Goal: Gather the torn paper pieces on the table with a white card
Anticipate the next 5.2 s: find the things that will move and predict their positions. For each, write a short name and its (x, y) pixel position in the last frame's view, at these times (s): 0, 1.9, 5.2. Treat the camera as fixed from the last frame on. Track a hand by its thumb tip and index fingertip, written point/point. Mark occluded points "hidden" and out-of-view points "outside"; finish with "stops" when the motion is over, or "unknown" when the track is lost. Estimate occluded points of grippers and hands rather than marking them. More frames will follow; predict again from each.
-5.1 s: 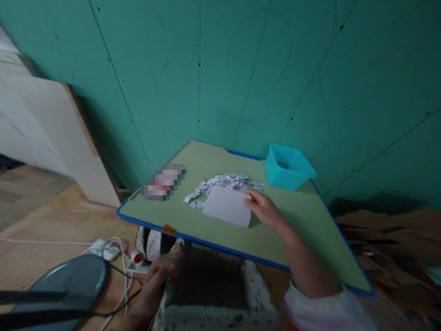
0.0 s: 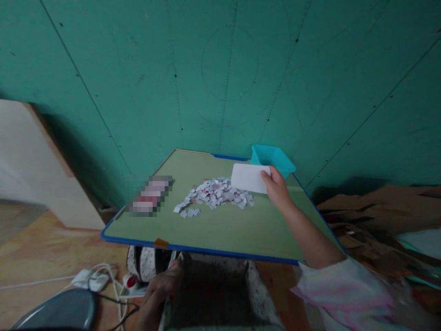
white card: (249, 178) (250, 188) (243, 194)
right hand: (261, 173)/(260, 172) (261, 182)/(262, 184) (254, 187)/(253, 188)

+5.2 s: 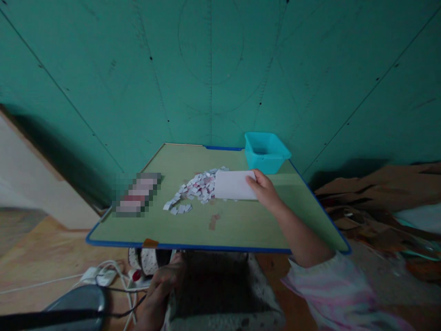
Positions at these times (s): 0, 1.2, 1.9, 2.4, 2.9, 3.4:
white card: (235, 185) (232, 191) (234, 201) (229, 193) (225, 204) (222, 199)
left hand: (183, 263)/(179, 272) (173, 278)/(173, 298) (173, 276)/(170, 299) (175, 274)/(176, 295) (175, 276)/(175, 299) (178, 275)/(172, 298)
right hand: (246, 177)/(246, 179) (242, 182)/(243, 182) (241, 189)/(239, 186) (238, 187)/(238, 184) (234, 196)/(235, 191) (233, 194)/(234, 191)

